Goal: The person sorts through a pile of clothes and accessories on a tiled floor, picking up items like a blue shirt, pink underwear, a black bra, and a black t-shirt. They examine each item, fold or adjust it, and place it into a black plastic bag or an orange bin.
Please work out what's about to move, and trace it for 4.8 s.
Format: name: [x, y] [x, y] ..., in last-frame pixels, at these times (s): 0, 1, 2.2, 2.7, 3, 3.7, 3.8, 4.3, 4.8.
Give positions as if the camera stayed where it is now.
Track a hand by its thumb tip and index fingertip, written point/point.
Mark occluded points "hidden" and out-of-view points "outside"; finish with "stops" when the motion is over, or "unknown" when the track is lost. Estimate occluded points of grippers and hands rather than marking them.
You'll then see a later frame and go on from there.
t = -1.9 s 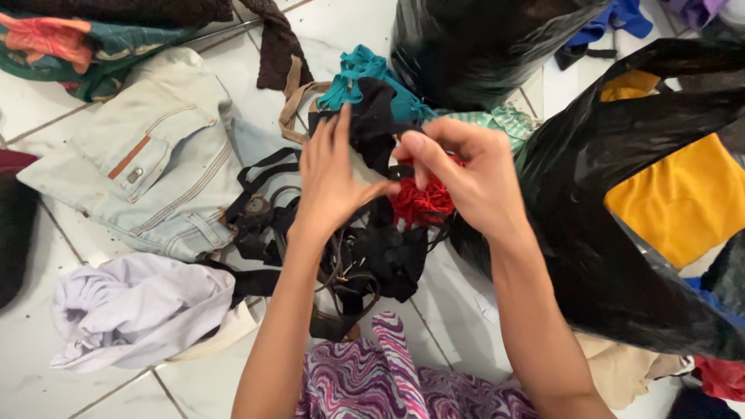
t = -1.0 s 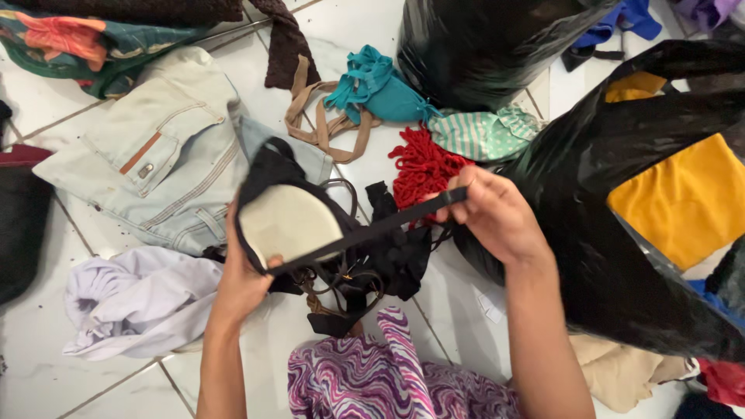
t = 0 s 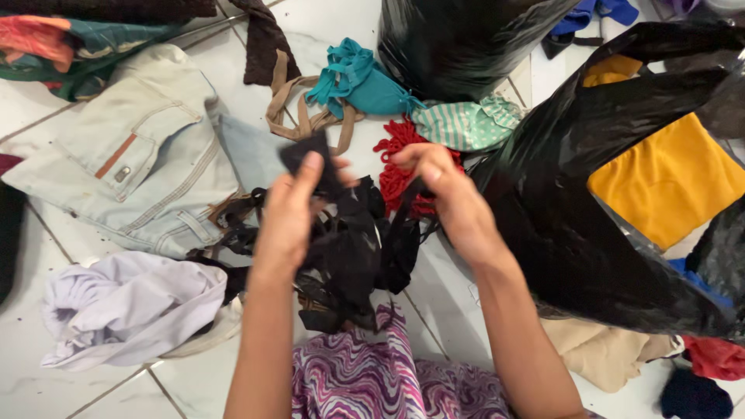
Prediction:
black bra with cream lining: [343, 233] [353, 192] [345, 212] [331, 217] [329, 219] [340, 219] [340, 219] [344, 211] [318, 198]
left hand: [318, 158]/[347, 173] [403, 209]/[396, 178] [388, 217]/[375, 191] [358, 199]/[348, 181] [351, 198]/[348, 176] [332, 216]/[318, 204] [334, 217]/[318, 204] [362, 242]/[341, 205] [398, 200]/[397, 200]
right hand: [420, 177]/[413, 183] [431, 185]/[435, 176] [408, 208]/[410, 205] [458, 202]/[450, 204] [449, 205]/[442, 187] [416, 184]/[419, 187] [426, 176]/[418, 182] [421, 178]/[414, 175] [428, 194]/[414, 188]

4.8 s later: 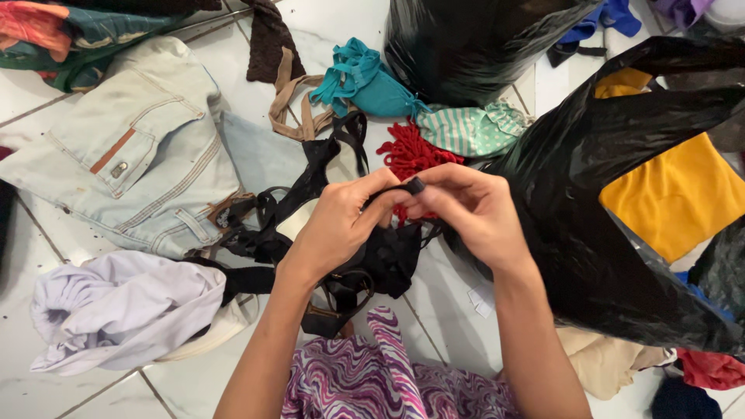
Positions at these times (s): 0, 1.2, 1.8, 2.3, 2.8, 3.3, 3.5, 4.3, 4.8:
black bra with cream lining: [317, 192] [331, 195] [325, 200] [349, 173] [402, 216] [370, 218] [366, 214] [368, 211] [376, 213]
left hand: [401, 196]/[400, 196] [363, 218]/[358, 217] [331, 118]/[322, 106] [345, 149]/[336, 104] [403, 225]/[351, 158] [377, 194]/[382, 178] [400, 213]/[392, 194] [406, 212]/[400, 186] [408, 217]/[402, 191]
right hand: [432, 190]/[417, 183] [451, 156]/[444, 154] [443, 140]/[437, 153] [410, 159]/[400, 159] [460, 159]/[442, 157] [415, 256]/[409, 248] [417, 256]/[412, 249] [447, 202]/[450, 194] [438, 211]/[441, 203]

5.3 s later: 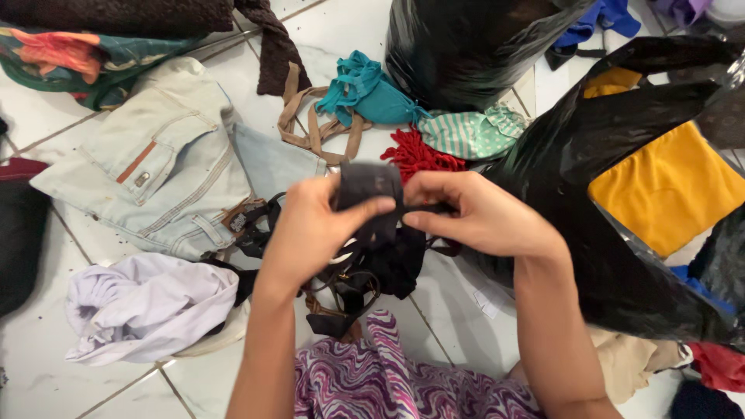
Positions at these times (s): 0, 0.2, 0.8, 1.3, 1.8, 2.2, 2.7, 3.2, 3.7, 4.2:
black bra with cream lining: [370, 215] [348, 200] [329, 137] [345, 171] [313, 183] [335, 184] [356, 207] [364, 131] [203, 239] [194, 266]
left hand: [389, 205]/[384, 186] [405, 113]/[393, 82] [272, 380]/[285, 319] [345, 172]/[283, 106] [285, 128]/[268, 126] [311, 154]/[291, 123] [357, 188]/[364, 144] [382, 230]/[382, 215] [120, 274]/[183, 231] [191, 257]/[177, 248]
right hand: [402, 229]/[398, 212] [408, 209]/[386, 101] [396, 88]/[387, 71] [388, 127]/[337, 73] [352, 180]/[397, 123] [369, 206]/[360, 171] [381, 170]/[381, 111] [405, 111]/[413, 70] [249, 271]/[191, 275] [265, 296]/[215, 288]

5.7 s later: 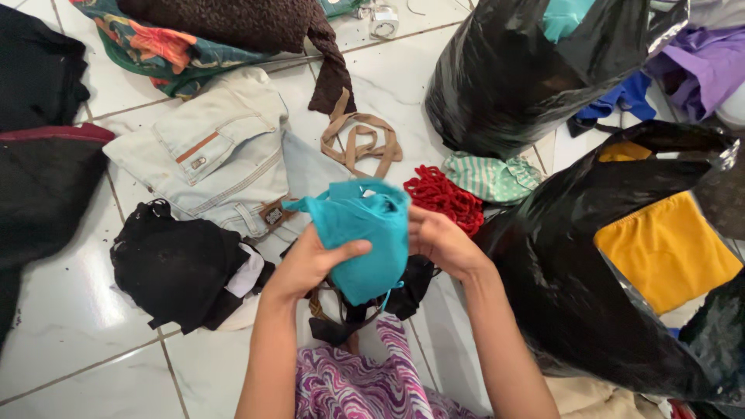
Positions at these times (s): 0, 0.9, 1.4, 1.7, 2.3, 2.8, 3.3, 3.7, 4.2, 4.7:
teal bra: [363, 239] [437, 247] [421, 233] [384, 254] [156, 276] [201, 273] [239, 260] stops
tan fabric strap: [359, 140] [359, 140] [359, 140] [359, 140] [359, 140] [359, 140] [368, 157] [349, 149] [232, 189] [192, 216]
bundle of brown and black belts: [340, 312] [340, 312] [340, 312] [340, 312] [340, 312] [340, 312] [340, 312] [340, 312] [340, 312] [337, 245]
left hand: [363, 246]/[364, 217] [421, 303]/[415, 229] [392, 245]/[399, 228] [376, 245]/[375, 215] [145, 269]/[110, 258] [229, 253]/[211, 247] [255, 237]/[218, 221] [343, 237]/[283, 170] [228, 217]/[221, 184] [210, 215]/[140, 210]
right hand: [424, 227]/[388, 213] [467, 175]/[443, 199] [466, 185]/[420, 195] [412, 208]/[389, 212] [213, 220]/[229, 241] [332, 220]/[337, 206] [386, 198]/[382, 175] [386, 167]/[387, 157] [345, 196]/[356, 176] [333, 254]/[334, 224]

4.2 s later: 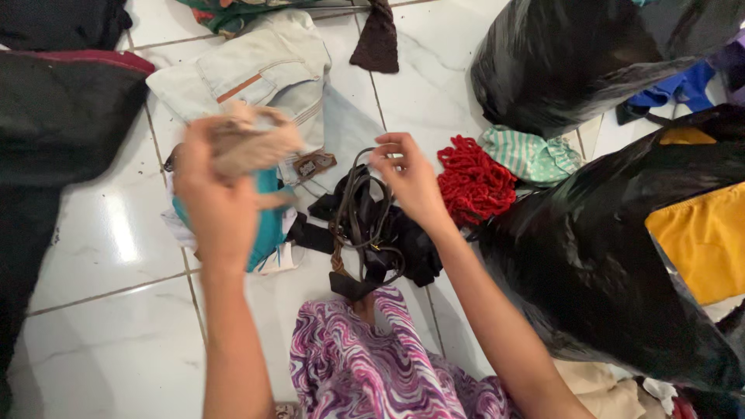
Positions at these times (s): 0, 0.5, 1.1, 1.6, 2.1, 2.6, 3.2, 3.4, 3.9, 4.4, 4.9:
tan fabric strap: [250, 142] [193, 166] [162, 180] [162, 180] [162, 180] hidden hidden hidden hidden hidden hidden
bundle of brown and black belts: [363, 227] [350, 213] [338, 179] [262, 159] [221, 167] [229, 204] [287, 144] stops
black strappy garment: [413, 247] [413, 247] [400, 222] [332, 229] [321, 236] [379, 263] stops
red crocheted piece: [474, 183] [474, 183] [474, 183] [474, 183] [474, 183] [474, 183] [467, 196] [453, 172] [535, 216] [574, 191] outside
green striped and dotted cloth: [530, 155] [530, 155] [530, 155] [530, 155] [530, 155] [530, 155] [530, 166] [493, 140] [477, 134] [431, 161] [491, 144]
left hand: [235, 171]/[230, 132] [212, 165]/[130, 149] [355, 208]/[288, 148] [260, 184]/[160, 143] [225, 197]/[180, 157] [238, 175]/[140, 119] [252, 150]/[197, 96] [354, 139]/[319, 90] [433, 193]/[420, 159] [418, 143]/[413, 129] [487, 129]/[470, 114]
right hand: [366, 161]/[379, 139] [339, 221]/[344, 188] [339, 190]/[339, 153] [350, 251]/[343, 216] [254, 281]/[248, 220] [400, 193]/[409, 151] [466, 184]/[482, 161] [449, 166]/[463, 139] [497, 186]/[495, 154] [565, 179]/[530, 157] [503, 164]/[529, 128]

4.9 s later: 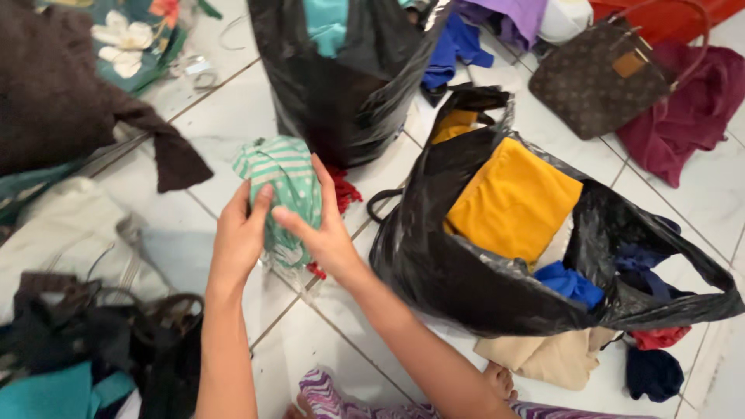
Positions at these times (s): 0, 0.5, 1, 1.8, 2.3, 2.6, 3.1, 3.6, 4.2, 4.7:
green striped and dotted cloth: [283, 196] [311, 33] [311, 33] [311, 33] [311, 33] [311, 33] [311, 33] hidden hidden hidden
maroon garment: [687, 111] [687, 111] [687, 111] [687, 111] [687, 111] [687, 111] [687, 111] [687, 111] [687, 111] [632, 50]
black cloth with white specks: hidden hidden [702, 12] [702, 12] [702, 12] [702, 12] [702, 12] [702, 12] [702, 12] [728, 48]
left hand: [268, 188]/[260, 176] [419, 81]/[365, 42] unknown
right hand: [287, 214]/[312, 162] [444, 105]/[462, 74] unknown

